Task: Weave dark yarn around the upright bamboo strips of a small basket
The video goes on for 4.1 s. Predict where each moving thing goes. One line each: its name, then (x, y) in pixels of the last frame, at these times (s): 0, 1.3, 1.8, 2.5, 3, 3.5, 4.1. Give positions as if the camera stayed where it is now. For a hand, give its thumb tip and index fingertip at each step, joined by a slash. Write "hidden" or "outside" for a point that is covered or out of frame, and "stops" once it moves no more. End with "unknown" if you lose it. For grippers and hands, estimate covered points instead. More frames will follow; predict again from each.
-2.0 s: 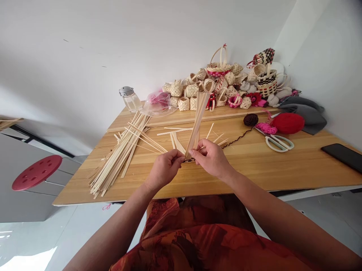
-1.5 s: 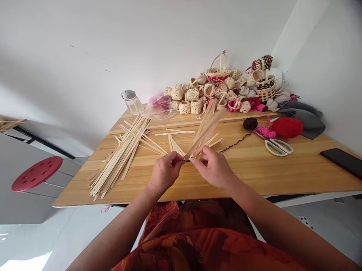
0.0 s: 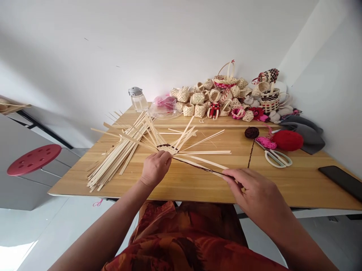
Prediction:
small bamboo basket with long spokes: (168, 150) (180, 150) (182, 153) (189, 155) (193, 158) stops
dark brown yarn: (223, 175) (219, 176) (221, 175) (214, 171) (232, 155) (239, 149) (239, 147)
left hand: (168, 156)/(170, 159) (179, 154)/(175, 158) (179, 155)/(177, 159) (188, 159)/(187, 161) (191, 161)/(188, 165) (194, 162)/(190, 164) (195, 162)/(190, 165)
right hand: (228, 176)/(223, 175) (224, 175)/(218, 175) (223, 175)/(220, 179) (204, 170)/(202, 156) (196, 163)/(198, 165) (197, 163)/(197, 164) (197, 166)/(195, 168)

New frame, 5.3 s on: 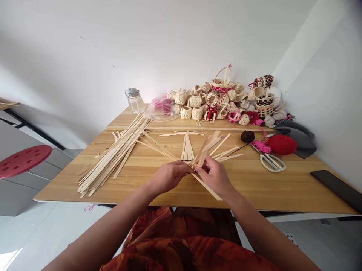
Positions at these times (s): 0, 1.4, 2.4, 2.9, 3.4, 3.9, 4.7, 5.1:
small bamboo basket with long spokes: (190, 163) (189, 162) (170, 148) (166, 148) (163, 146) (163, 145) (163, 153) (169, 157)
dark brown yarn: (235, 151) (234, 156) (216, 200) (219, 195) (227, 191) (224, 194) (224, 192) (218, 177)
left hand: (186, 173)/(197, 172) (187, 168)/(195, 168) (172, 161)/(184, 159) (167, 159)/(179, 156) (165, 157)/(177, 154) (165, 158)/(177, 155) (170, 162)/(174, 162) (174, 165)/(174, 162)
right hand: (196, 166)/(196, 165) (198, 164)/(198, 168) (219, 211)/(206, 197) (219, 197)/(211, 188) (216, 188)/(218, 185) (215, 193)/(209, 177) (215, 193)/(211, 180) (221, 177)/(217, 178)

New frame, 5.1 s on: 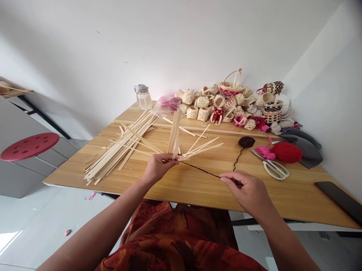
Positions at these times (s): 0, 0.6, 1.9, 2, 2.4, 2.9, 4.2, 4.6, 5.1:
small bamboo basket with long spokes: (174, 154) (183, 155) (188, 155) (190, 156) (186, 155) (184, 157) (190, 154) (188, 155) (192, 153)
dark brown yarn: (222, 178) (214, 169) (229, 159) (230, 159) (232, 159) (232, 160) (229, 158) stops
left hand: (179, 161)/(179, 159) (182, 158)/(185, 157) (188, 160)/(186, 161) (187, 162)/(186, 161) (184, 160)/(182, 158) (184, 162)/(180, 161) (177, 160)/(177, 164) (224, 199)/(233, 209) (191, 164)/(195, 161)
right hand: (225, 177)/(221, 178) (216, 174)/(214, 170) (193, 163)/(194, 166) (194, 163)/(195, 168) (195, 166)/(194, 163) (190, 165)/(189, 167) (203, 156)/(201, 159) stops

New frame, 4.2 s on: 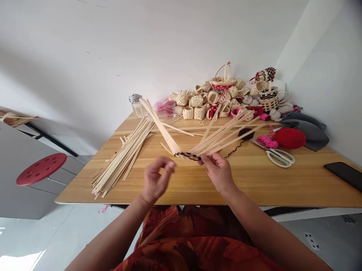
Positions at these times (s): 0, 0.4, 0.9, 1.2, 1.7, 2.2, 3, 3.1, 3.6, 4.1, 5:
small bamboo basket with long spokes: (189, 155) (187, 156) (191, 154) (188, 161) (185, 162) (189, 161) (189, 163) (189, 163) (190, 164) (190, 165) (191, 167)
left hand: (175, 163)/(176, 167) (225, 195)/(237, 204) (188, 165)/(192, 162) (183, 160)/(186, 157) (183, 164)/(179, 166) (183, 165)/(181, 167) (191, 167)/(190, 165) (189, 165)/(188, 165) (192, 168)/(192, 164) (194, 169)/(194, 163) (191, 172)/(192, 171)
right hand: (201, 156)/(201, 158) (199, 154)/(201, 158) (200, 154)/(202, 157) (192, 162)/(193, 165) (185, 168)/(187, 168) (186, 164)/(188, 167) (184, 169)/(189, 171) (186, 168)/(189, 168) (190, 163)/(198, 167) (189, 166)/(195, 168) (194, 165)/(191, 171)

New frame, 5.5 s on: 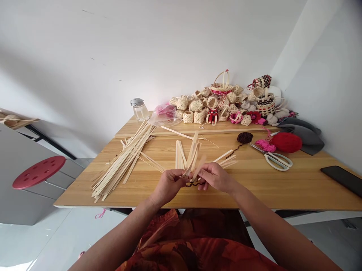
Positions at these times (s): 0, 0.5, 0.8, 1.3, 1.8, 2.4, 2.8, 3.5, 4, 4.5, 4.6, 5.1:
small bamboo basket with long spokes: (191, 172) (191, 174) (192, 176) (179, 159) (169, 161) (172, 165) (175, 162) (183, 162) (182, 162) (182, 164) (183, 164) (183, 167)
dark brown yarn: (234, 150) (234, 150) (234, 152) (212, 177) (211, 175) (215, 159) (213, 165) (214, 166) (215, 167) (212, 170) (211, 167) (227, 157)
left hand: (192, 180)/(194, 180) (193, 180)/(197, 182) (193, 185)/(204, 180) (180, 164)/(187, 157) (170, 172)/(183, 158) (179, 176)/(187, 165) (178, 166)/(179, 166) (182, 163)/(182, 161) (180, 162)/(180, 160) (178, 164)/(166, 147) (181, 165)/(176, 154) (177, 165)/(175, 165)
right hand: (195, 169)/(194, 179) (194, 175)/(194, 178) (193, 170)/(195, 174) (210, 180)/(208, 181) (214, 176)/(212, 180) (214, 158)/(216, 161) (212, 165)/(215, 170) (212, 165)/(216, 171) (214, 166)/(218, 171) (210, 169)/(209, 166) (203, 170)/(202, 163) (194, 167)/(195, 170)

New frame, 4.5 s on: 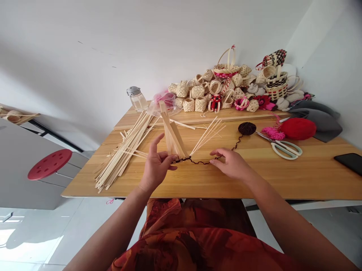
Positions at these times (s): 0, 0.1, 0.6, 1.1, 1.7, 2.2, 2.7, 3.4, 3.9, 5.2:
small bamboo basket with long spokes: (181, 155) (182, 155) (182, 158) (184, 161) (182, 160) (183, 159) (185, 154) (189, 153) (190, 153) (192, 158)
dark brown yarn: (213, 160) (212, 158) (229, 147) (228, 149) (229, 150) (229, 145) stops
left hand: (177, 156)/(165, 138) (179, 156)/(175, 145) (175, 157)/(174, 157) (182, 163)/(181, 163) (175, 155)/(174, 158) (171, 150)/(171, 143) (157, 148)/(157, 147) (183, 155)/(181, 155) (187, 154)/(183, 150) (191, 165)/(196, 155)
right hand: (211, 160)/(211, 156) (204, 161)/(204, 154) (194, 158)/(195, 161) (191, 159)/(189, 160) (194, 161)/(195, 163) (195, 158)/(197, 162) (197, 150)/(200, 155) (190, 157)/(196, 159) (190, 155)/(197, 162) (194, 154)/(197, 157)

